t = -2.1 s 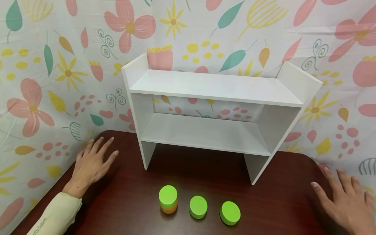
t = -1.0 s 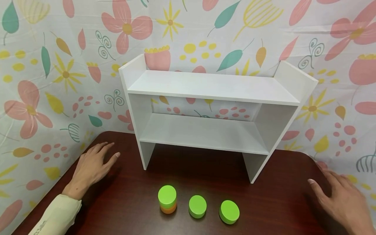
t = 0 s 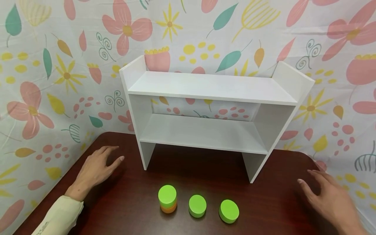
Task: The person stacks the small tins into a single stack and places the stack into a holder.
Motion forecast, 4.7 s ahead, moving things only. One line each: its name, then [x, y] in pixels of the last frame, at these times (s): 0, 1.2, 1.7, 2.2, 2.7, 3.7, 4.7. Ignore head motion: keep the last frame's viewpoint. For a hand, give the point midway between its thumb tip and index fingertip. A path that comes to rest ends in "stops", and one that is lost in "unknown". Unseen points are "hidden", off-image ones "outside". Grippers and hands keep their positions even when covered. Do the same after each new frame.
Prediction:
left hand: [126, 152] [135, 157] [137, 158] [142, 161] [146, 164] [153, 170] [158, 176]
right hand: [310, 175] [294, 176] [291, 175] [285, 176] [278, 178] [265, 185] [257, 191]

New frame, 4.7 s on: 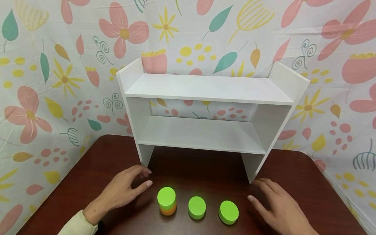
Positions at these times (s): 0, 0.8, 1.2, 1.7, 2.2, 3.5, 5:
left hand: [157, 178] [164, 186] [167, 191] [171, 198] [173, 201] [180, 203] [180, 204]
right hand: [256, 191] [249, 195] [244, 198] [238, 204] [232, 210] [221, 213] [227, 215]

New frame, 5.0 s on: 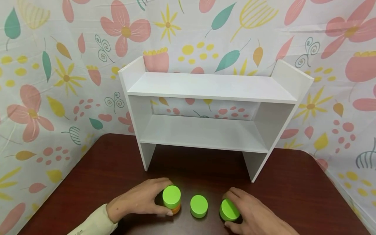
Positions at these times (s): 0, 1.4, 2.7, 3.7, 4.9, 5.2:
small green round tin: [229, 210] [220, 198] [208, 192] [195, 189] [176, 190] [173, 190]
right hand: [229, 214] [219, 201] [208, 197] [195, 192] [176, 194] [173, 195]

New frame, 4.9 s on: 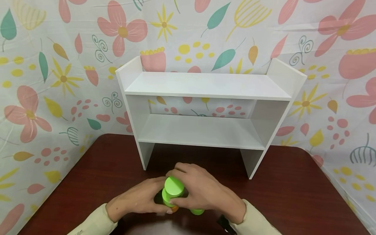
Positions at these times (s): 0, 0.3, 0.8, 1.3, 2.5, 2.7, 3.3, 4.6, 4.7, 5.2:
right hand: [174, 191] [172, 192] [171, 193] [171, 193] [171, 190] [172, 189] [177, 188] [191, 200] [191, 200] [195, 205]

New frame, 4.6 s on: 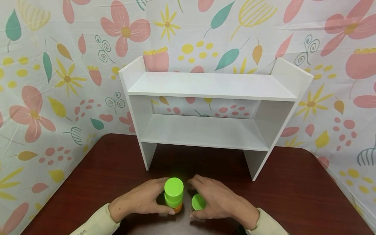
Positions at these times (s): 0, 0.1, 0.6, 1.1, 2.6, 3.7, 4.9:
small green round tin: [199, 204] [199, 204] [199, 204] [199, 205] [199, 205] [202, 200] [202, 192]
right hand: [194, 201] [194, 201] [198, 206] [201, 207] [203, 208] [206, 204] [205, 195]

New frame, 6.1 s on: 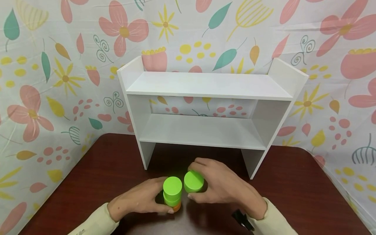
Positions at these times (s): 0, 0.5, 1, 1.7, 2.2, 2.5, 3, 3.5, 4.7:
small green round tin: [194, 182] [190, 179] [185, 179] [179, 180] [177, 180] [176, 181] [174, 181] stops
right hand: [196, 187] [192, 185] [187, 185] [181, 185] [179, 186] [178, 186] [177, 186] stops

